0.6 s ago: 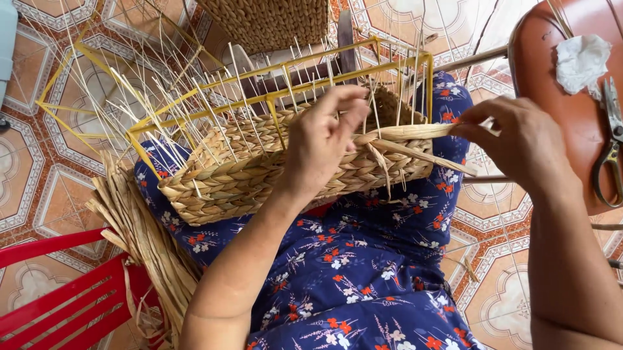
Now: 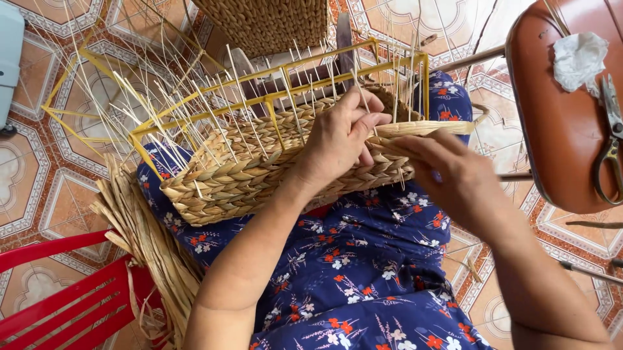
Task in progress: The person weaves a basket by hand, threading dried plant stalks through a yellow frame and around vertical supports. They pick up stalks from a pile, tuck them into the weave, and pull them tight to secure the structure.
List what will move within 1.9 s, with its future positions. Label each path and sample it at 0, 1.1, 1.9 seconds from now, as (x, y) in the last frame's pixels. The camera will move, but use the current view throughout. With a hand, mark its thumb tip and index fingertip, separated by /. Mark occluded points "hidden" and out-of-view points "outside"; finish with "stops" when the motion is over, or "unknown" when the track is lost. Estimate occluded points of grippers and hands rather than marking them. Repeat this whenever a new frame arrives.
dried plant stalk: (421, 127) (412, 133) (421, 153)
dried plant stalk: (395, 147) (410, 115) (417, 130)
left hand: (378, 111)/(374, 106) (388, 127)/(386, 118) (394, 116)/(397, 112)
right hand: (412, 163)/(403, 136) (403, 131)/(407, 117) (441, 134)/(446, 122)

